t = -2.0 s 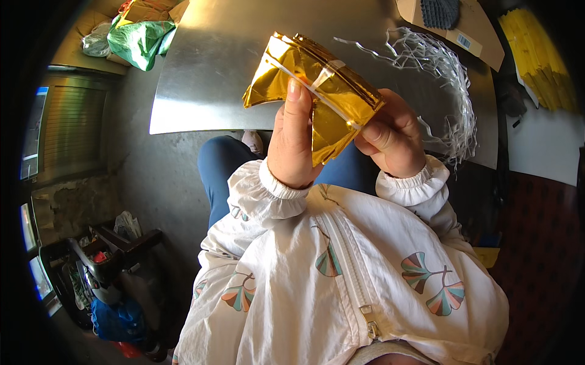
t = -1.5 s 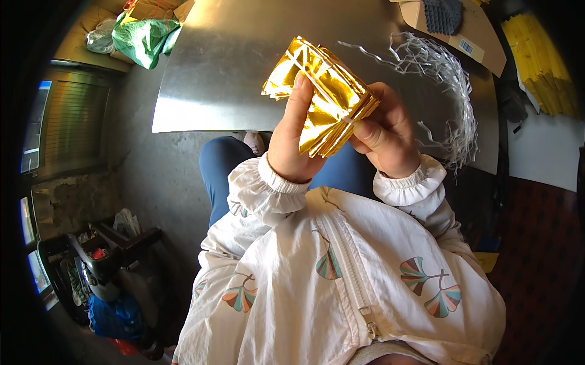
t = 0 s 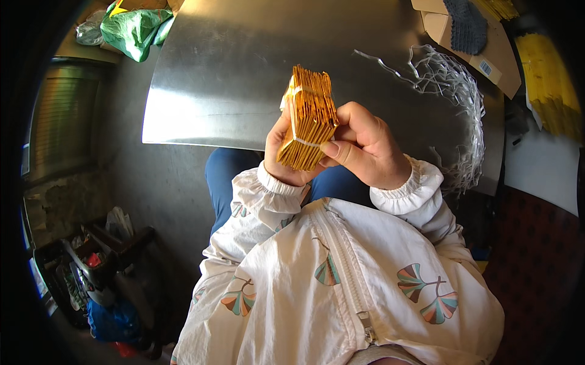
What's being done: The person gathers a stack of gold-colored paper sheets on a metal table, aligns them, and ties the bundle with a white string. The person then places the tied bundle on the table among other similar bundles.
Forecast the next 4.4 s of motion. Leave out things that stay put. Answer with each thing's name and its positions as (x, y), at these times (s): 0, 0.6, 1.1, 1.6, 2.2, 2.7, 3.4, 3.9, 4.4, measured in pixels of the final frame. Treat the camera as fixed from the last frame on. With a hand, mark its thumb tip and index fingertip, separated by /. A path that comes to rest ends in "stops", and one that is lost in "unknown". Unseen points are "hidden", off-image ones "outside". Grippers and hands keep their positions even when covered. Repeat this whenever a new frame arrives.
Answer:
stack of gold paper sheets: (308, 117) (288, 112) (244, 101) (246, 104) (243, 104) (242, 108) (251, 98) (258, 93) (257, 92)
white string: (308, 142) (278, 112) (234, 95) (237, 99) (233, 105) (237, 101) (241, 93) (245, 89) (237, 78)
left hand: (282, 106)/(322, 102) (284, 103)/(297, 112) (258, 93)/(261, 103) (258, 114)/(259, 106) (244, 114)/(247, 120) (228, 100)/(231, 102) (236, 93)/(235, 89) (240, 89)/(237, 88) (233, 81)/(230, 77)
right hand: (324, 146)/(331, 132) (294, 114)/(301, 118) (242, 88)/(248, 95) (241, 97)/(247, 104) (238, 103)/(245, 108) (243, 100)/(243, 103) (243, 104)/(245, 103) (244, 104)/(241, 101) (237, 96)/(243, 95)

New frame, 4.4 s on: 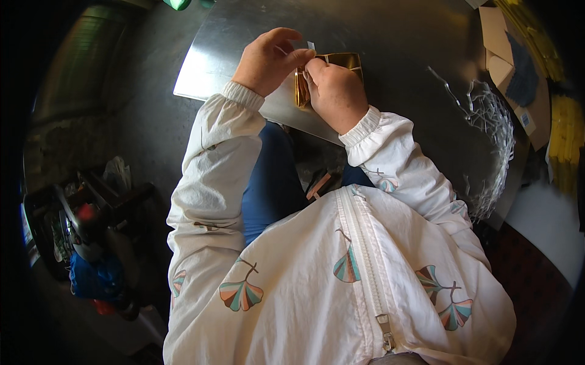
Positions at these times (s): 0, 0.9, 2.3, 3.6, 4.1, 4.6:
stack of gold paper sheets: (327, 75) (325, 81) (323, 80) stops
white string: (310, 53) (302, 66) (295, 60) (295, 74) (293, 69) (301, 73)
left hand: (305, 55)/(301, 50) (313, 79)/(306, 85) (305, 73)/(278, 52) (304, 77)/(298, 75) (279, 54)/(291, 68) (275, 48)/(282, 66)
right hand: (304, 72)/(311, 73) (308, 68)/(311, 73) (298, 65)/(301, 69) (295, 68)/(300, 71) (296, 66)/(301, 71) (312, 65)/(306, 60)

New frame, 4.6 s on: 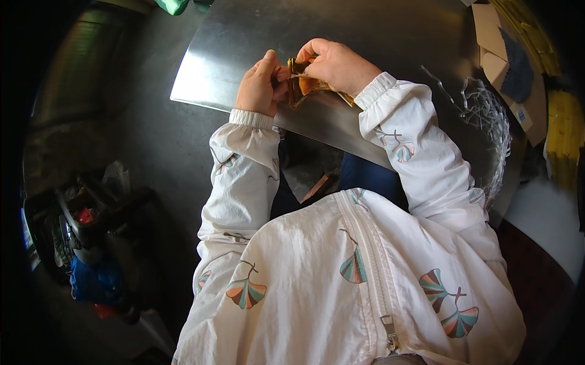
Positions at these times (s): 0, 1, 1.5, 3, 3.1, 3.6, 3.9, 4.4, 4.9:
stack of gold paper sheets: (313, 84) (332, 87) (329, 81) (324, 84) (322, 85) (320, 86) stops
white string: (294, 76) (323, 80) (328, 65) (312, 71) (307, 73) stops
left hand: (269, 52)/(276, 69) (317, 74)/(314, 76) (319, 76)/(318, 70) (307, 82)/(305, 78) (300, 86)/(296, 88) (303, 88)/(299, 91) (301, 75)/(302, 84) (306, 71)/(305, 77) (299, 72)/(303, 83)
right hand: (305, 67)/(300, 63) (315, 54)/(311, 50) (321, 73)/(319, 68) (317, 71)/(315, 76) stops

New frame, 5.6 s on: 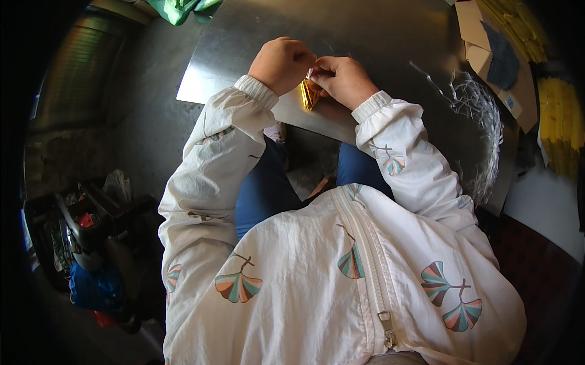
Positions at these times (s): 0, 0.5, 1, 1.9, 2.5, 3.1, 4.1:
left hand: (307, 58)/(308, 60) (313, 65)/(316, 63) (305, 82)/(307, 62) (299, 81)/(303, 73) (306, 83)/(305, 75) (301, 79)/(302, 74) (301, 79)/(304, 77)

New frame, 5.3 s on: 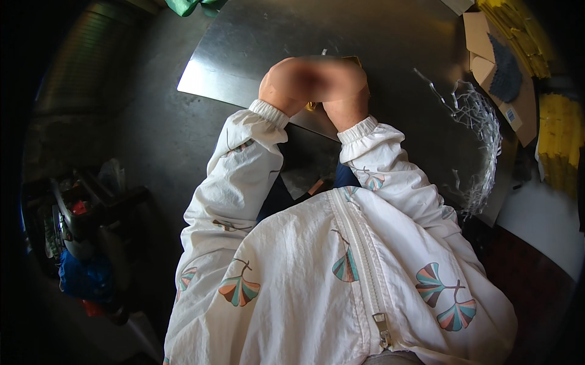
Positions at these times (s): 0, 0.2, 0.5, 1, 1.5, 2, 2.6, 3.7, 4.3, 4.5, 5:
stack of gold paper sheets: (314, 102) (315, 103) (314, 104) (314, 106) (316, 103) (319, 100) (326, 91) (329, 83) stops
white string: (324, 53) (325, 53) hidden hidden hidden hidden (326, 75) (326, 71) (323, 60) stops
left hand: (310, 81)/(309, 73) (311, 83)/(309, 73) (311, 83)/(312, 73) (312, 85)/(312, 72) (318, 79)/(320, 77) stops
right hand: (317, 76)/(315, 69) (315, 76)/(313, 69) (321, 74)/(322, 68) (319, 74)/(322, 76) (322, 77)/(316, 77) (322, 78)/(320, 78) (329, 80)/(331, 71) (334, 79)/(333, 72) (334, 76)/(327, 69) stops

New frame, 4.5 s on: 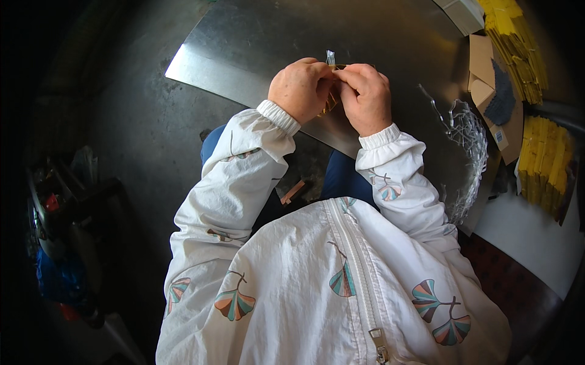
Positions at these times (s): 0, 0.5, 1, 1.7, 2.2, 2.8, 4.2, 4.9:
stack of gold paper sheets: (332, 94) (332, 91) (333, 94) (329, 108) (333, 100) (339, 91) stops
white string: (331, 62) (335, 65) (339, 70) hidden hidden (342, 81) (339, 79) (337, 83)

